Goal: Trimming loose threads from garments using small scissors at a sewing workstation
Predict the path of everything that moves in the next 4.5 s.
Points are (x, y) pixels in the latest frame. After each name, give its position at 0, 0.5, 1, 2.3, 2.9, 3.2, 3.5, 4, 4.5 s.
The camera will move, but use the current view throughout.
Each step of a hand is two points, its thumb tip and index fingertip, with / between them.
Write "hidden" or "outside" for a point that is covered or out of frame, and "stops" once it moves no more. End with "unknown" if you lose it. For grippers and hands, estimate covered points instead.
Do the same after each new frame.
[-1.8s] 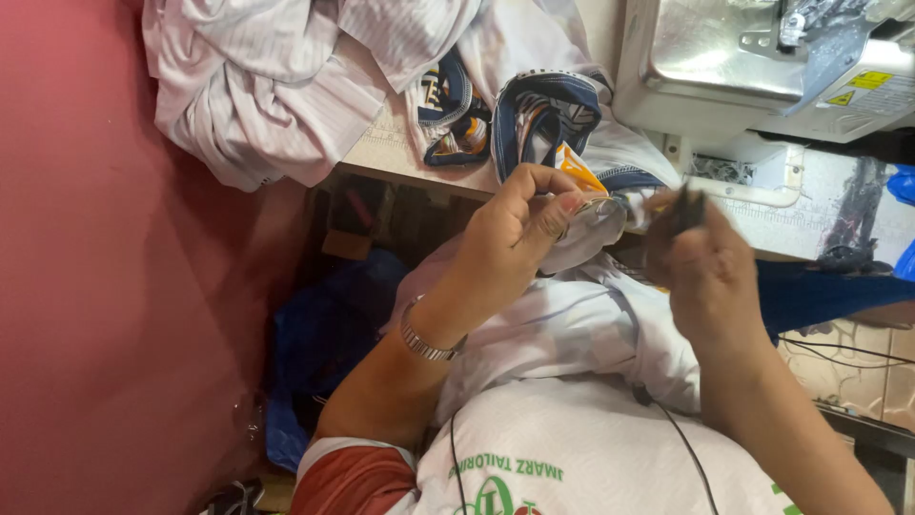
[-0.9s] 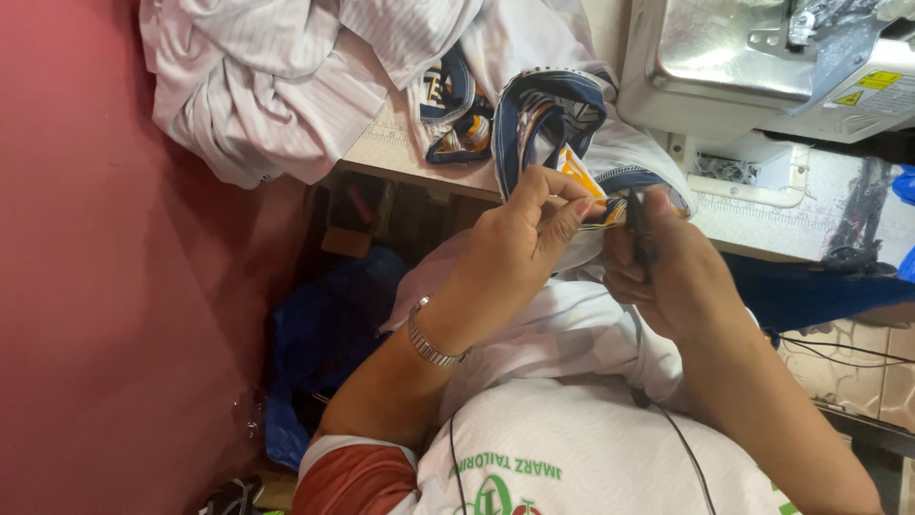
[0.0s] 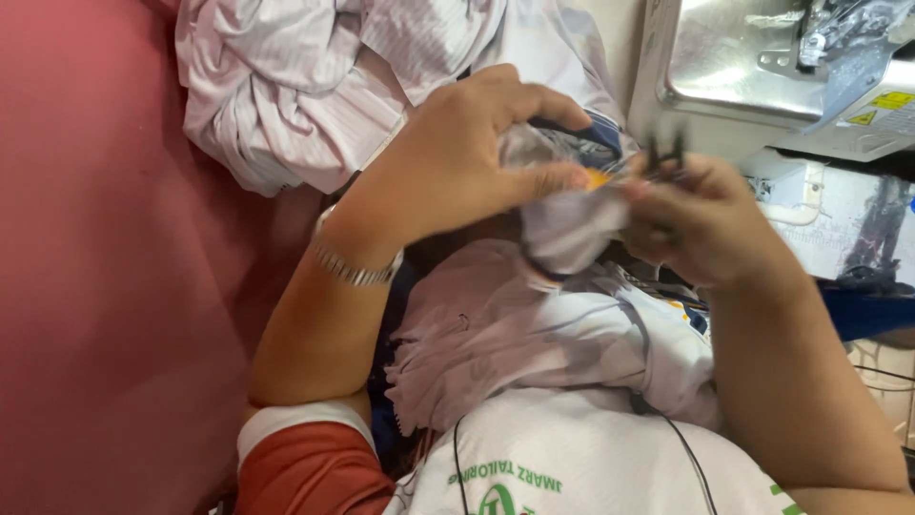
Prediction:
black thread snips with purple handles: (666, 169) (746, 139) (720, 185) (661, 228) (662, 226) (663, 226) (661, 229) (705, 206) (654, 171)
white jersey with navy and orange trim: (560, 157) (608, 160) (599, 139) (586, 135) (586, 132) (587, 130) (588, 130) (590, 133) (585, 142)
left hand: (586, 186)/(584, 126) (664, 154)/(684, 128) (647, 180)/(652, 143) (635, 180)/(626, 164) (634, 182)/(631, 176) (633, 185)/(634, 180) (640, 182)/(636, 187) (637, 183)/(624, 174) (594, 116)/(609, 73)
right hand: (635, 191)/(631, 192) (699, 138)/(695, 166) (656, 171)/(669, 154) (684, 196)/(625, 230) (685, 192)/(629, 232) (684, 193)/(636, 233) (678, 192)/(638, 236) (732, 193)/(666, 197) (597, 201)/(604, 197)

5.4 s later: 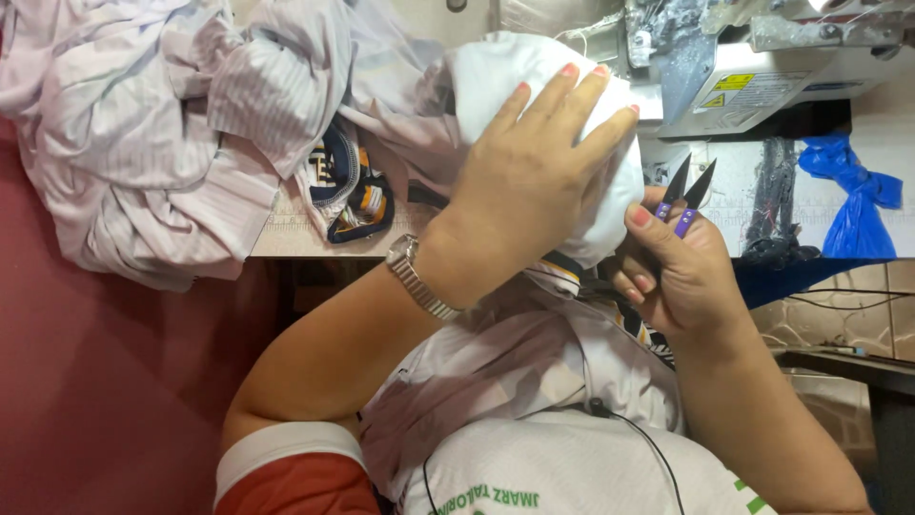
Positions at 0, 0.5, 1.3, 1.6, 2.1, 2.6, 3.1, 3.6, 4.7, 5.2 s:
black thread snips with purple handles: (681, 205) (696, 162) (701, 148) (666, 191) (692, 167) (601, 36) (592, 165) (685, 286) (700, 186) (693, 142)
white jersey with navy and orange trim: (508, 107) (523, 92) (525, 82) (533, 108) (462, 64) (459, 32) (444, 94) (492, 117) (506, 85) (499, 97)
left hand: (610, 155)/(626, 113) (628, 114)/(655, 72) (630, 91)/(615, 80) (592, 268)/(598, 218) (369, 52)/(371, 15) (463, 70)/(448, 14) (442, 201)/(452, 196) (616, 171)/(671, 185) (635, 110)/(643, 117) (520, 197)/(526, 136)
right hand: (632, 210)/(633, 205) (644, 164)/(646, 158) (645, 149)/(650, 148) (637, 199)/(635, 223) (635, 163)/(624, 144) (578, 44)/(576, 44) (566, 126)/(549, 109) (669, 258)/(643, 226) (668, 135)/(655, 145) (641, 115)/(634, 104)

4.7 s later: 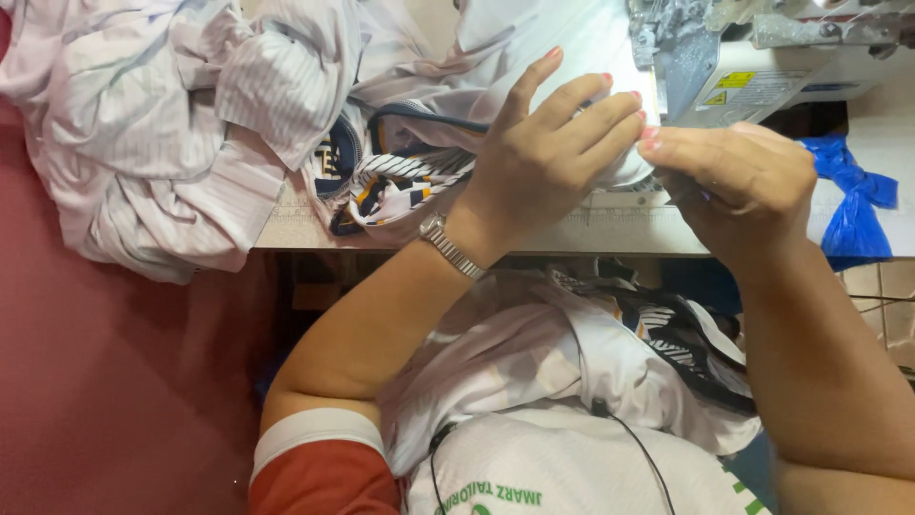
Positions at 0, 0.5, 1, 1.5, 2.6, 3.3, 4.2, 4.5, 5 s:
black thread snips with purple handles: (689, 195) (682, 152) (661, 242) (686, 262) (599, 191) (697, 272) (686, 155) (675, 134) (586, 190)
white jersey with navy and orange trim: (500, 93) (494, 104) (483, 113) (502, 114) (466, 101) (506, 106) (468, 94) (490, 82) (484, 91)
left hand: (625, 120)/(634, 126) (514, 203)/(520, 143) (627, 185)/(609, 128) (617, 194)/(622, 197) (490, 233)/(492, 189) (614, 192)/(630, 195) (603, 92)/(600, 116) (501, 168)/(557, 106) (480, 200)/(490, 152)
right hand: (658, 145)/(646, 154) (632, 125)/(626, 114) (631, 203)/(626, 194) (672, 223)/(655, 220) (599, 138)/(554, 140) (686, 240)/(659, 231) (651, 129)/(650, 130) (635, 107)/(639, 107) (550, 157)/(545, 144)

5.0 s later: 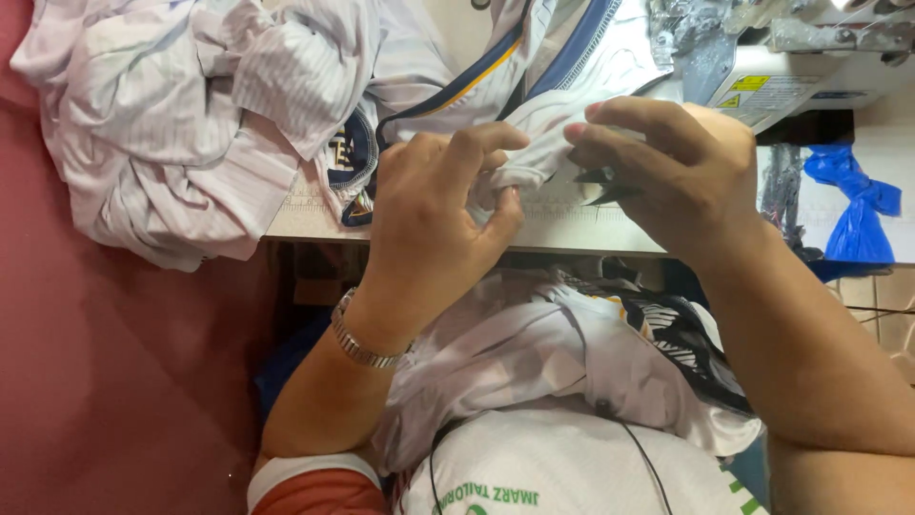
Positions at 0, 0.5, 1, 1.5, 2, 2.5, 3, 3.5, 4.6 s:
black thread snips with purple handles: (609, 186) (705, 253) (714, 242) (715, 169) (713, 92) (710, 117) (694, 255) (699, 265) (666, 167)
white jersey with navy and orange trim: (515, 86) (524, 88) (533, 95) (522, 88) (484, 67) (519, 84) (539, 106) (546, 104) (522, 97)
left hand: (505, 192)/(520, 145) (646, 164)/(659, 163) (643, 174)/(643, 182) (634, 143)/(651, 126) (365, 32)/(338, 8) (507, 211)/(492, 203) (645, 217)/(591, 163) (629, 193)/(642, 195) (534, 214)/(530, 181)
right hand: (574, 153)/(571, 139) (679, 208)/(667, 208) (667, 207)/(669, 206) (664, 137)/(668, 136) (676, 63)/(677, 62) (663, 90)/(663, 90) (684, 211)/(660, 202) (679, 231)/(660, 221) (609, 142)/(631, 135)

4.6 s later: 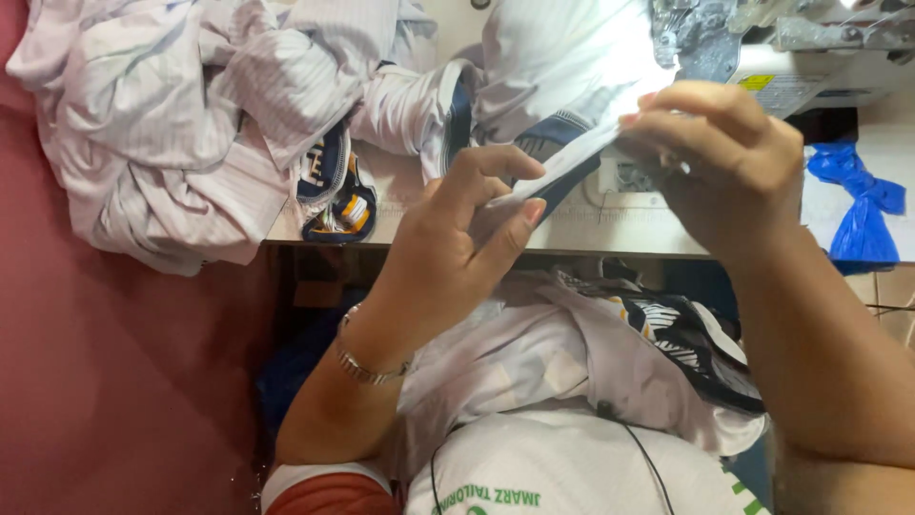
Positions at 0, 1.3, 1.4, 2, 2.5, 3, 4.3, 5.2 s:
black thread snips with purple handles: (669, 163) (720, 196) (725, 177) (728, 143) (686, 114) (675, 230) (709, 132) (710, 268)
white jersey with navy and orange trim: (522, 93) (533, 81) (531, 77) (509, 73) (518, 81) (530, 92) (543, 79) (549, 91)
left hand: (535, 213)/(530, 179) (637, 124)/(647, 143) (644, 118)/(647, 131) (639, 78)/(635, 107) (488, 192)/(503, 172) (624, 181)/(613, 170) (574, 136)/(580, 135) (640, 170)/(666, 170)
right hand: (610, 138)/(633, 130) (681, 163)/(679, 164) (685, 149)/(682, 149) (686, 111)/(686, 111) (647, 84)/(654, 84) (652, 204)/(636, 184) (668, 102)/(674, 106) (695, 236)/(676, 224)

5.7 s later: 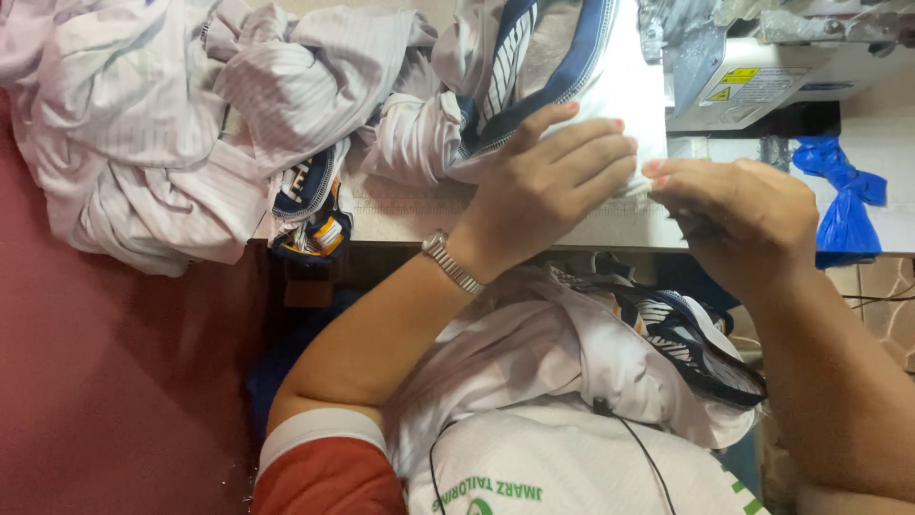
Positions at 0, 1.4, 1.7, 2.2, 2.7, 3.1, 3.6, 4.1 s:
black thread snips with purple handles: (695, 222) (727, 137) (747, 145) (793, 165) (691, 98) (575, 32) (607, 183) hidden
white jersey with navy and orange trim: (529, 93) (491, 76) (484, 77) (465, 82) (496, 82) (478, 41) (339, 132) (318, 165)
left hand: (626, 154)/(636, 166) (619, 102)/(637, 91) (626, 90)/(627, 92) (625, 49)/(611, 66) (499, 38)/(518, 4) (512, 55)/(524, 34) (201, 200)/(174, 193) (205, 162)/(189, 146)
right hand: (663, 185)/(654, 192) (686, 103)/(696, 98) (708, 106)/(731, 85) (767, 114)/(779, 92) (660, 93)/(679, 47) (578, 39)/(600, 51) (551, 186)/(574, 171) (414, 98)/(435, 103)

